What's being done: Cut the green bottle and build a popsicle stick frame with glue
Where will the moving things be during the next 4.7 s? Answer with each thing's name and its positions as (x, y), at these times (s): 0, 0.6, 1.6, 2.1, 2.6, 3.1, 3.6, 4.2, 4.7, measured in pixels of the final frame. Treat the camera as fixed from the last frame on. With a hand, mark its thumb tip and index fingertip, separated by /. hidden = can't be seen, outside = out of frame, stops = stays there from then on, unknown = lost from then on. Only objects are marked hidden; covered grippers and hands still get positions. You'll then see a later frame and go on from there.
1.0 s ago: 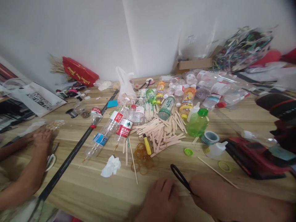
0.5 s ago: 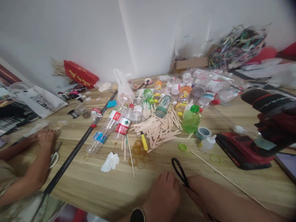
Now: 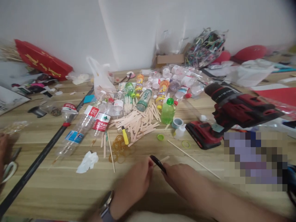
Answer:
black scissors: (160, 165) (172, 167) (166, 172) (171, 170) (170, 170) (170, 170) (173, 169) (170, 176) (172, 172)
wooden popsicle stick: (161, 161) (158, 155) (154, 147) (153, 148) (152, 149) (152, 150) (153, 152) stops
left hand: (149, 167)/(153, 168) (148, 170)/(155, 167) (141, 166)/(151, 154) (144, 167)/(152, 154) (142, 168)/(151, 153) (140, 170)/(151, 155) (140, 171)/(151, 157) (139, 174)/(151, 159) (141, 175)/(151, 158)
right hand: (176, 172)/(169, 174) (167, 169)/(167, 179) (157, 160)/(158, 167) (156, 158)/(156, 171) (154, 158)/(157, 175) (156, 160)/(159, 176) (156, 162)/(160, 174) (156, 166)/(161, 173) (155, 165)/(160, 180)

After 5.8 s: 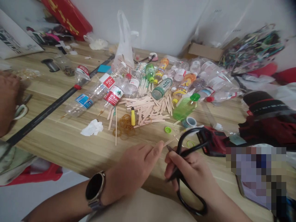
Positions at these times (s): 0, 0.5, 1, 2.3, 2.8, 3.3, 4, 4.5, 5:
black scissors: (182, 165) (176, 168) (182, 155) (185, 159) (179, 167) (183, 155) (186, 154) (188, 156) (181, 170)
wooden popsicle stick: (168, 142) (166, 138) hidden (166, 138) (170, 137) (166, 137) (161, 146) (168, 153) (159, 141)
right hand: (167, 151)/(165, 168) (173, 152)/(166, 147) (167, 151)/(165, 157) (165, 150)/(163, 158) (168, 147)/(164, 163) (166, 147)/(164, 159) (168, 140)/(166, 145) (170, 148)/(167, 157) (164, 160)/(160, 159)

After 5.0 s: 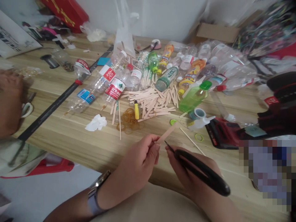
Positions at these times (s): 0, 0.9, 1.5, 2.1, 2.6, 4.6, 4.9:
black scissors: (192, 165) (180, 173) (181, 175) (193, 165) (186, 164) (214, 174) (192, 183)
wooden popsicle stick: (166, 134) (167, 137) (168, 138) (169, 137) (173, 128) (170, 139) (170, 143)
left hand: (159, 142)/(161, 151) (156, 148)/(160, 151) (156, 148)/(161, 149) (153, 153)/(163, 143) (158, 145)/(164, 133) (167, 144)/(170, 155) (164, 152)/(165, 164)
right hand: (172, 155)/(167, 154) (181, 159)/(168, 151) (184, 159)/(170, 151) (176, 150)/(171, 152) (169, 138)/(167, 155) (187, 158)/(181, 154) (187, 165)/(175, 153)

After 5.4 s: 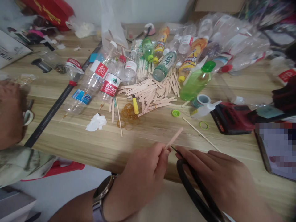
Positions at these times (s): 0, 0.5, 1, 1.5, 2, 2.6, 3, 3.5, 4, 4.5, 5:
black scissors: (197, 182) (197, 177) (193, 172) (188, 164) (200, 140) (194, 150) (190, 146) (190, 153) (189, 152) (192, 158) (205, 146)
wooden popsicle stick: (173, 139) (175, 140) (175, 132) (173, 128) (172, 126) (174, 123) (173, 120) (173, 120) (174, 120) (183, 131) (171, 113)
left hand: (165, 150)/(168, 158) (163, 153)/(167, 156) (162, 148)/(168, 146) (160, 144)/(164, 147) (161, 139)/(165, 140) (162, 139)/(167, 132) (161, 138)/(166, 129) (162, 137)/(165, 129) (161, 136)/(164, 129) (173, 133)/(165, 149) (163, 121)/(170, 123)
right hand: (190, 164)/(179, 150) (187, 157)/(177, 153) (188, 148)/(175, 142) (181, 142)/(172, 141) (175, 139)/(170, 145) (174, 138)/(169, 148) (170, 133)/(164, 153) (170, 131)/(161, 150) (169, 133)/(169, 151) (176, 139)/(178, 161) (177, 137)/(174, 145)

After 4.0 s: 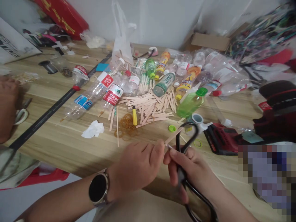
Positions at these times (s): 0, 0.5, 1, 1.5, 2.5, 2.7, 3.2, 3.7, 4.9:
black scissors: (184, 170) (187, 176) (198, 165) (205, 172) (193, 167) (188, 159) (178, 165) (181, 173) (183, 177)
wooden popsicle stick: (171, 137) (179, 149) (169, 130) (172, 139) (170, 142) (167, 140) (165, 138) (165, 136) (167, 135)
left hand: (159, 151)/(162, 144) (170, 150)/(162, 165) (162, 137)/(168, 140) (161, 147)/(161, 154) (162, 152)/(161, 154) (160, 150)/(159, 155) (159, 147)/(158, 152) (158, 151)/(162, 144) (155, 143)/(161, 140)
right hand: (166, 149)/(165, 167) (173, 156)/(173, 178) (173, 153)/(170, 161) (171, 158)/(172, 169) (169, 155)/(166, 161) (167, 152)/(166, 162) (168, 152)/(166, 158) (166, 145)/(163, 165) (166, 143)/(164, 160)

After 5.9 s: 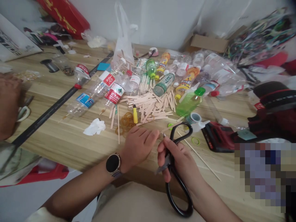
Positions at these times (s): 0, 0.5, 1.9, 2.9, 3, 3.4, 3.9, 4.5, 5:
black scissors: (173, 163) (187, 153) (186, 164) (190, 164) (188, 162) (179, 158) (179, 147) (171, 165) (164, 157)
wooden popsicle stick: (164, 131) (147, 117) (161, 133) (165, 136) (165, 137) (165, 136) (162, 135) (146, 118) (161, 132)
left hand: (156, 137)/(159, 133) (149, 123)/(151, 124) (159, 141)/(158, 148) (159, 143)/(158, 151) (159, 144)/(158, 151) (158, 145)/(158, 152) (157, 142)/(156, 148) (143, 122)/(143, 127) (157, 139)/(154, 149)
right hand: (164, 136)/(159, 152) (171, 140)/(167, 151) (173, 149)/(168, 146) (170, 152)/(168, 155) (172, 153)/(168, 155) (170, 149)/(168, 157) (165, 144)/(166, 154) (157, 158)/(166, 173) (185, 147)/(187, 148)

